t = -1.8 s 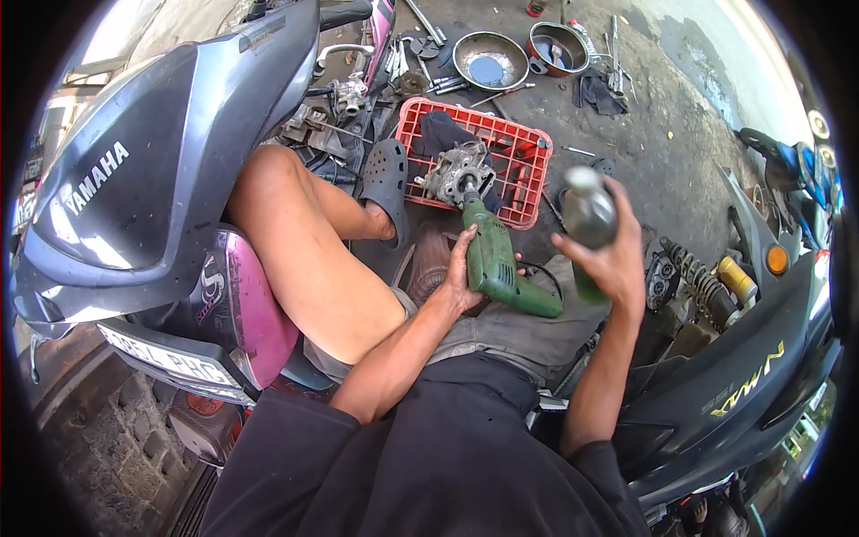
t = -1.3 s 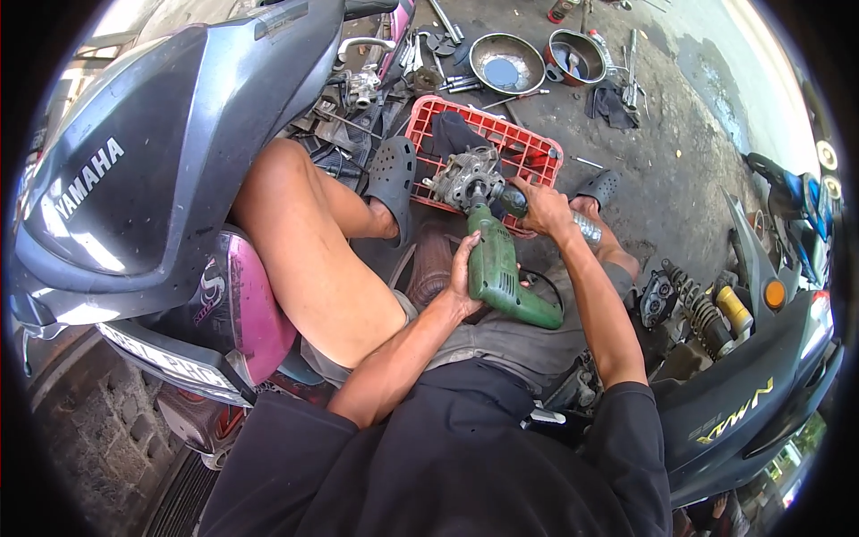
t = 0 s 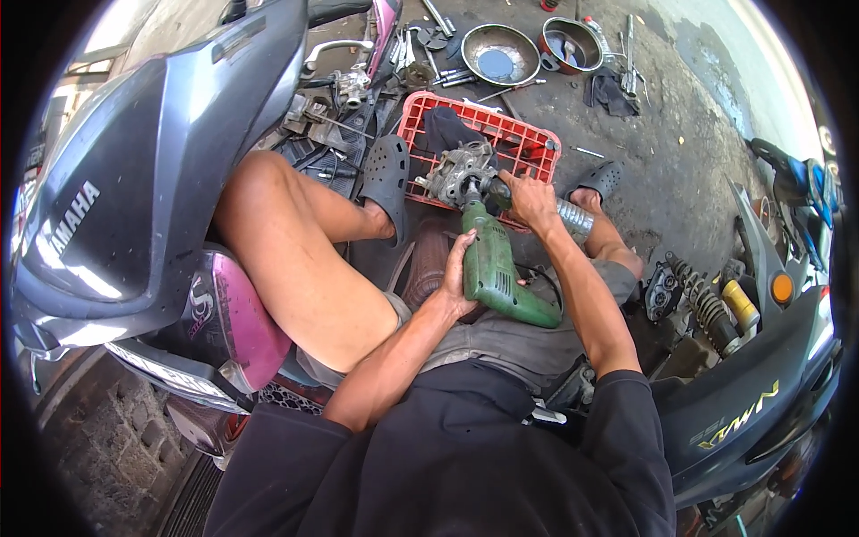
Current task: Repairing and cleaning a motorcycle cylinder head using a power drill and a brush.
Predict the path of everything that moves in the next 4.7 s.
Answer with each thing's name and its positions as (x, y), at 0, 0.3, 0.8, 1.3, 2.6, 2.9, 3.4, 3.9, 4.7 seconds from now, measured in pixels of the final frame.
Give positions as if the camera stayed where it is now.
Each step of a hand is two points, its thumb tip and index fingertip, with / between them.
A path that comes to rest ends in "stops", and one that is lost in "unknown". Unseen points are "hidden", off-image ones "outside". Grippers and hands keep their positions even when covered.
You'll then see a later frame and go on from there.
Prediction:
green power drill: (490, 263) (483, 265) (477, 274) (474, 267) (494, 256) stops
plastic bottle of green liquid: (540, 208) (542, 176) (567, 193) (546, 205) (555, 217) stops
left hand: (470, 230)/(503, 235) (463, 233)/(497, 242) (453, 242)/(489, 250) (453, 240)/(489, 249) (485, 224)/(503, 231) stops
right hand: (516, 202)/(506, 176) (536, 195)/(545, 161) (567, 184)/(597, 189) (536, 209)/(555, 201) (514, 303)/(521, 281) stops

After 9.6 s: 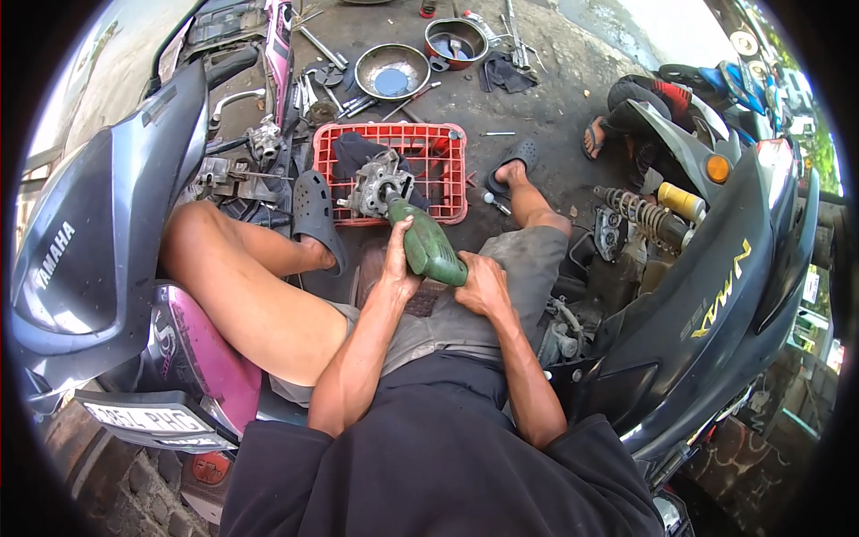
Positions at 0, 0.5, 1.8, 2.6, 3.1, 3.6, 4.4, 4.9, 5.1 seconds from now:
right hand: (463, 281)/(457, 259) (464, 282)/(461, 265) (461, 280)/(455, 257) (460, 284)/(458, 260) (445, 287)/(457, 262) (454, 284)/(457, 263) stops

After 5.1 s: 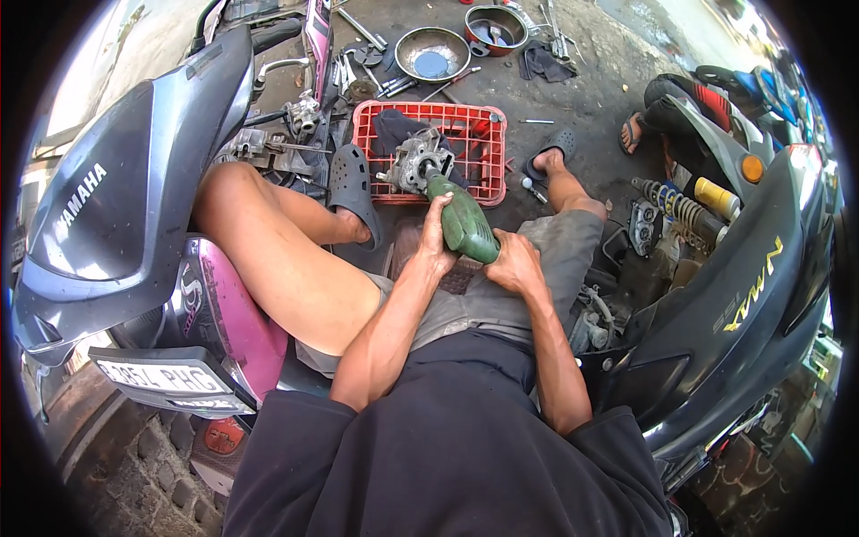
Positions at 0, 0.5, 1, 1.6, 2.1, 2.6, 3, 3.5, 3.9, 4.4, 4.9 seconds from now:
green power drill: (464, 220) (465, 221) (465, 221) (465, 222) (471, 226) (474, 235) (475, 237) (478, 204) (480, 162) (485, 165) (473, 168)
left hand: (449, 193)/(466, 196) (448, 193)/(465, 196) (448, 194)/(465, 197) (447, 195)/(465, 198) (452, 193)/(472, 196) (462, 201)/(481, 205) (462, 202)/(481, 207) (471, 175)/(487, 180) (472, 154)/(471, 153) (425, 151)/(413, 139) (427, 177)/(399, 154)
right hand: (492, 262)/(494, 243) (494, 261)/(495, 244) (494, 261)/(495, 244) (493, 262)/(495, 245) (495, 273)/(500, 254) (495, 285)/(506, 255) (490, 284)/(505, 256) (488, 267)/(497, 230) (499, 213)/(501, 190) (504, 212)/(504, 190) (496, 219)/(492, 189)

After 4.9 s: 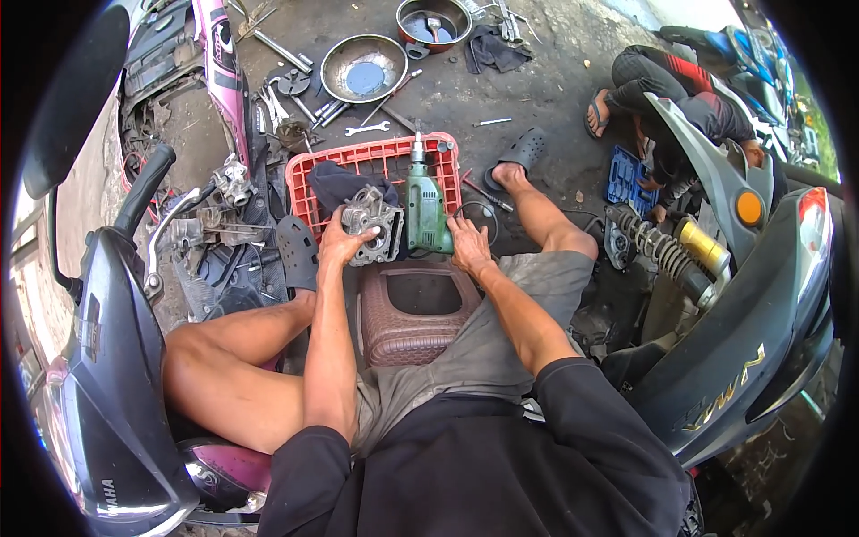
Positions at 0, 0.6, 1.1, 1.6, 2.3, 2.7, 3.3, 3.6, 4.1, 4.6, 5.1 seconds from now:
plastic bottle of green liquid: (475, 215) (475, 215) (475, 215) (475, 215) (505, 210) (493, 205) (503, 180) (458, 237) (402, 262) (374, 254) (420, 226)
metal motorcycle cylinder head: (372, 227) (368, 228) (365, 230) (363, 230) (376, 224) (369, 227) (357, 228) (333, 236) (334, 278) (312, 275) (307, 266)
left hand: (376, 234)/(342, 206) (370, 244)/(341, 206) (368, 246)/(338, 209) (368, 246)/(338, 209) (374, 244)/(343, 207) (369, 247)/(336, 209) (354, 240)/(325, 221) (336, 241)/(300, 219) (332, 277)/(296, 245) (309, 282)/(279, 256) (309, 276)/(277, 250)
right hand: (458, 254)/(450, 222) (445, 254)/(449, 224) (475, 210)/(493, 200) (471, 200)/(475, 207) (486, 210)/(503, 203) (479, 207)/(492, 202) (486, 182)/(502, 164) (460, 215)/(479, 188) (378, 249)/(388, 218) (362, 256)/(369, 218) (388, 222)/(425, 185)

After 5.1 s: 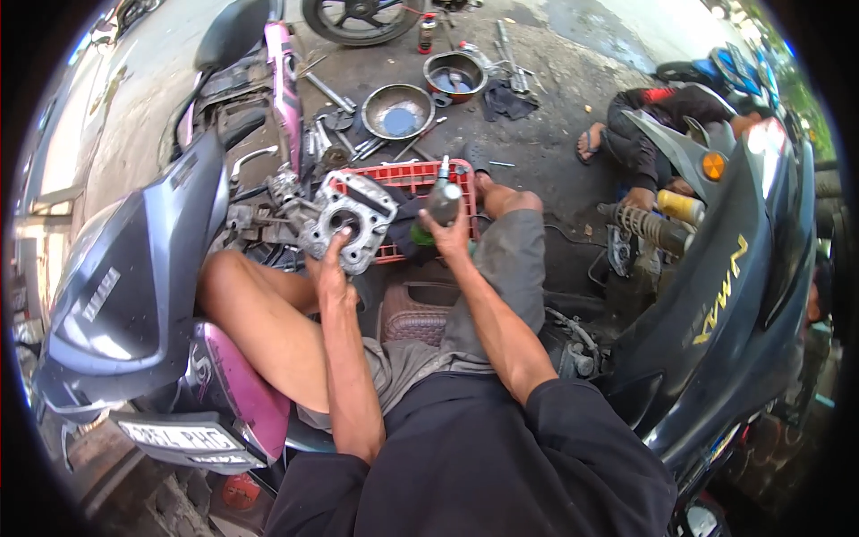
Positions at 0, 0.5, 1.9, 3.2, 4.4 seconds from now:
plastic bottle of green liquid: (439, 211) (446, 262) (455, 214) (478, 219) (461, 222)
metal motorcycle cylinder head: (348, 222) (364, 216) (370, 214) (375, 211) (379, 214)
left hand: (347, 235)/(323, 221) (364, 224)/(341, 216) (365, 220)/(351, 213) (380, 222)/(346, 210) (370, 220)/(350, 210)
right hand: (415, 216)/(446, 191) (426, 264)/(452, 211) (412, 230)/(400, 190) (437, 233)/(423, 200) (419, 245)/(406, 204)

